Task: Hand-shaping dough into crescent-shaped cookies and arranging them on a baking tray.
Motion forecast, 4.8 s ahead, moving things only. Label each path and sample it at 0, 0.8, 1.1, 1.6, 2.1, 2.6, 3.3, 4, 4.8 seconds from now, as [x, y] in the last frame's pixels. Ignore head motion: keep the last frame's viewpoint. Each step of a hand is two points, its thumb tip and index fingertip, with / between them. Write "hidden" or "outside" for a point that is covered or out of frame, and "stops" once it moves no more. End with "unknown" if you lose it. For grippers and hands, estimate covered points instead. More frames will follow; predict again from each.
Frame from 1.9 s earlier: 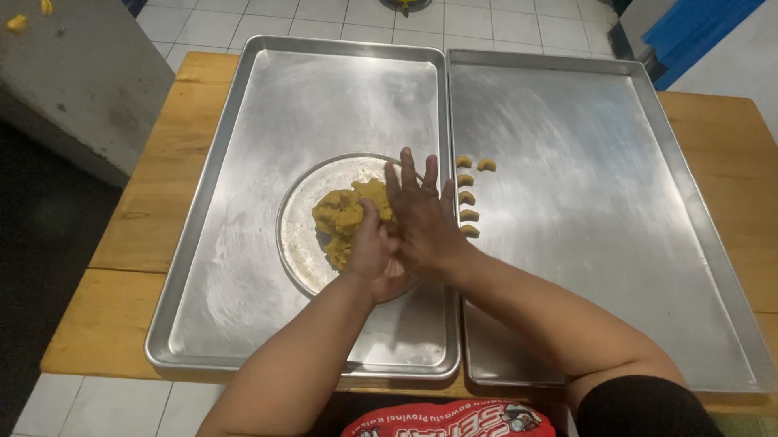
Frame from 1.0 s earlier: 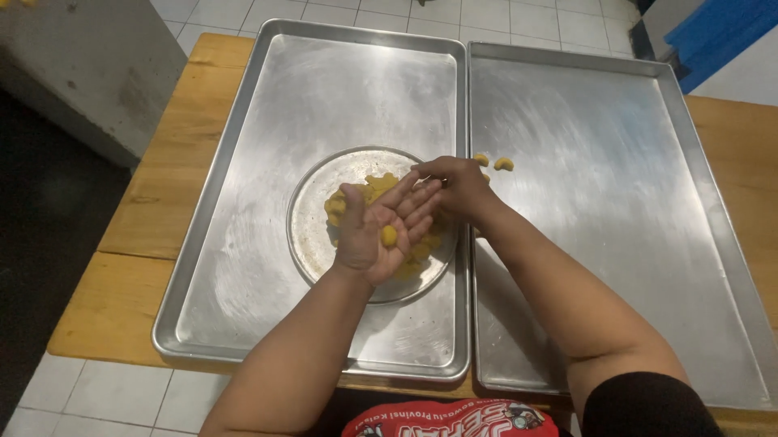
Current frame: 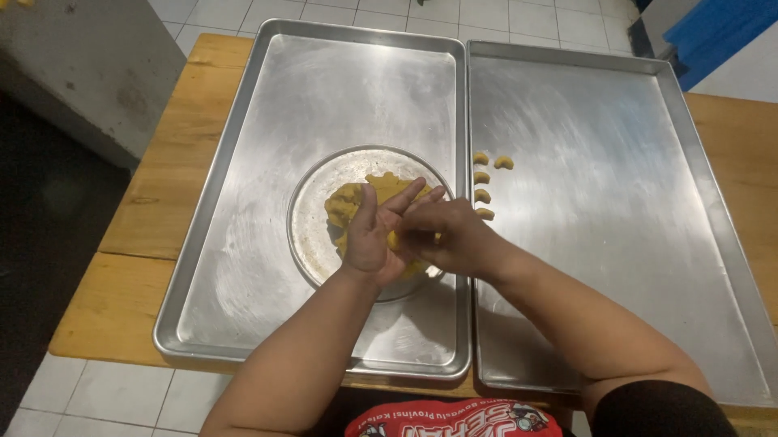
left hand: [355, 185]/[421, 179] [439, 240]/[517, 191] [432, 195]/[546, 219] [431, 241]/[507, 230] [436, 203]/[543, 222] [434, 200]/[513, 212] [430, 205]/[505, 213] [432, 209]/[513, 229] [429, 209]/[500, 208]
right hand: [407, 240]/[398, 229] [462, 279]/[479, 169] [448, 279]/[479, 190] [451, 274]/[489, 183] [416, 326]/[431, 239] [431, 300]/[462, 213] [433, 298]/[478, 202] [432, 334]/[464, 233] [433, 311]/[472, 208]

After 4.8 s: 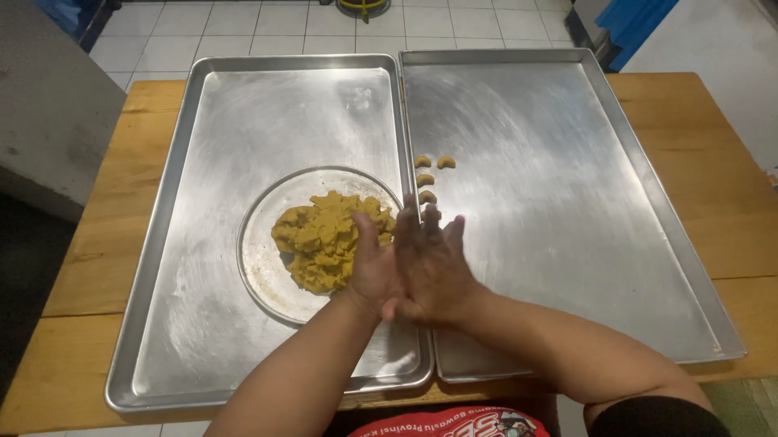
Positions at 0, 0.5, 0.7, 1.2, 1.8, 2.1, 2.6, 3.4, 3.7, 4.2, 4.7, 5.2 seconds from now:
left hand: [360, 219]/[427, 209] [352, 214]/[458, 211] [360, 210]/[456, 209] [340, 207]/[442, 197] [354, 334]/[367, 222] [356, 250]/[430, 215] [332, 234]/[424, 190] [355, 216]/[452, 210] [349, 213]/[456, 212] [348, 212]/[455, 208] [350, 205]/[453, 202] [342, 210]/[406, 183]
right hand: [378, 319]/[399, 212] [378, 289]/[407, 189] [353, 321]/[370, 214] [384, 267]/[394, 180] [374, 303]/[395, 195] [384, 282]/[411, 175] [358, 334]/[370, 215] [375, 301]/[400, 188] [387, 293]/[411, 191] [382, 272]/[411, 176] [363, 285]/[388, 184] [365, 309]/[372, 208]

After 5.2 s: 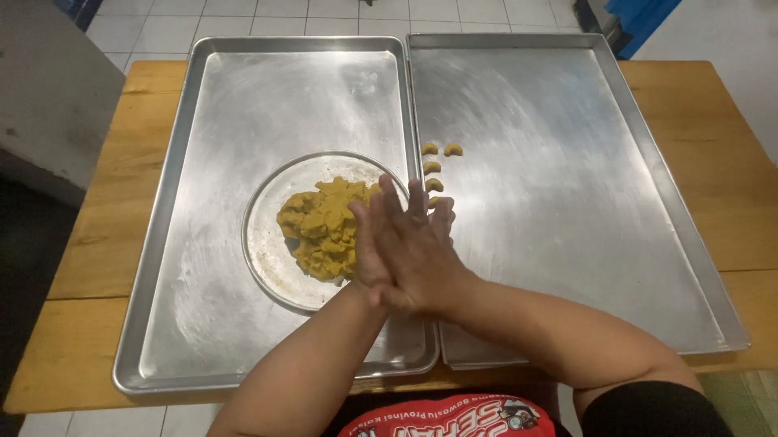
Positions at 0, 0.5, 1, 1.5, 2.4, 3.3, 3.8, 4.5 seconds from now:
left hand: [348, 197]/[413, 169] [362, 214]/[451, 180] [345, 230]/[442, 180] [343, 211]/[450, 176] [344, 210]/[459, 175] [349, 215]/[435, 179] [351, 209]/[451, 190] [337, 203]/[424, 186]
right hand: [371, 296]/[379, 195] [368, 339]/[370, 215] [381, 313]/[398, 199] [397, 268]/[427, 168] [404, 236]/[442, 150] [379, 261]/[404, 169] [376, 275]/[394, 184] [410, 260]/[410, 229]

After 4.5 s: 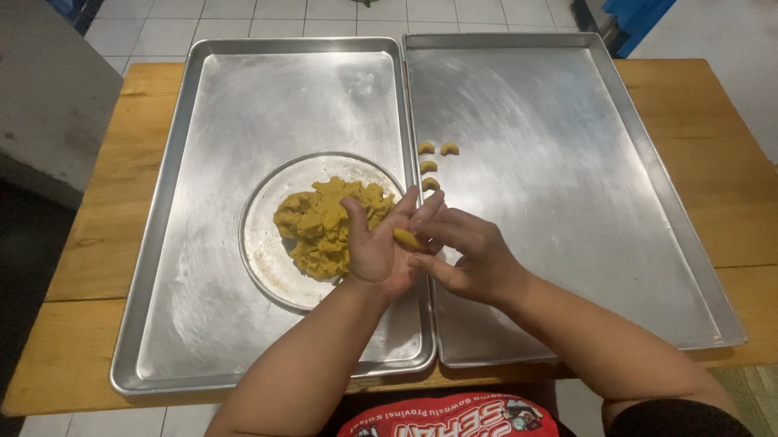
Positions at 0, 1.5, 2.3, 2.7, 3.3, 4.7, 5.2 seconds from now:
small yellow dough piece: [406, 238] [455, 220] [449, 166] [452, 165] [456, 163] [447, 167] [447, 167]
left hand: [332, 203]/[419, 186] [451, 237]/[443, 201] [433, 177]/[435, 158] [445, 171]/[446, 160] [442, 177]/[451, 160] [343, 230]/[338, 216] [337, 207]/[339, 186]
right hand: [405, 259]/[405, 228] [464, 223]/[461, 211] [455, 166]/[454, 159] [459, 172]/[462, 159] [464, 170]/[463, 162] [361, 221]/[361, 213] [375, 223]/[364, 216]

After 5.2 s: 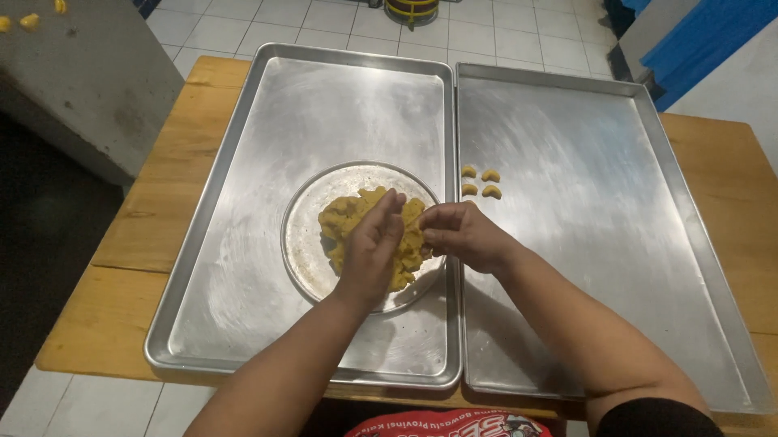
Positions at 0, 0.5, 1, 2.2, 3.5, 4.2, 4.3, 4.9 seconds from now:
small yellow dough piece: hidden [391, 250] hidden hidden [436, 259] [432, 253] [432, 252] [429, 246]
left hand: [399, 213]/[394, 194] [370, 201]/[414, 197] [396, 214]/[423, 209] [384, 206]/[487, 214] [408, 204]/[478, 208] [388, 188]/[387, 170] [370, 182]/[375, 161] [355, 202]/[440, 185]
right hand: [421, 234]/[411, 226] [426, 250]/[412, 232] [400, 260]/[394, 257] [437, 293]/[419, 201] [446, 273]/[441, 257] [443, 208]/[434, 199] [427, 226]/[420, 215] [460, 216]/[458, 176]

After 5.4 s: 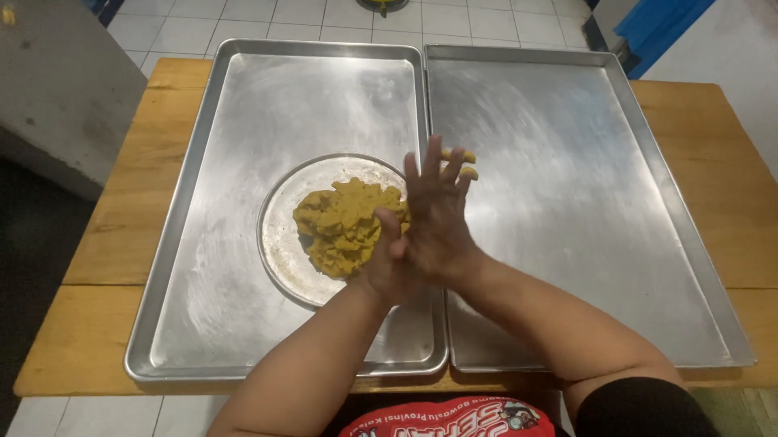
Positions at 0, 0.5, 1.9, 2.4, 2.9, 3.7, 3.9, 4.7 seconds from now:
left hand: [367, 231]/[438, 182] [362, 272]/[405, 174] [356, 219]/[413, 177] [359, 194]/[454, 191] [350, 195]/[440, 188] [371, 198]/[462, 191] [357, 208]/[434, 195] [369, 257]/[411, 192]
right hand: [395, 252]/[415, 157] [376, 294]/[394, 195] [365, 329]/[372, 223] [377, 312]/[382, 207] [381, 316]/[384, 212] [383, 286]/[410, 177] [396, 297]/[418, 195] [397, 273]/[411, 178]

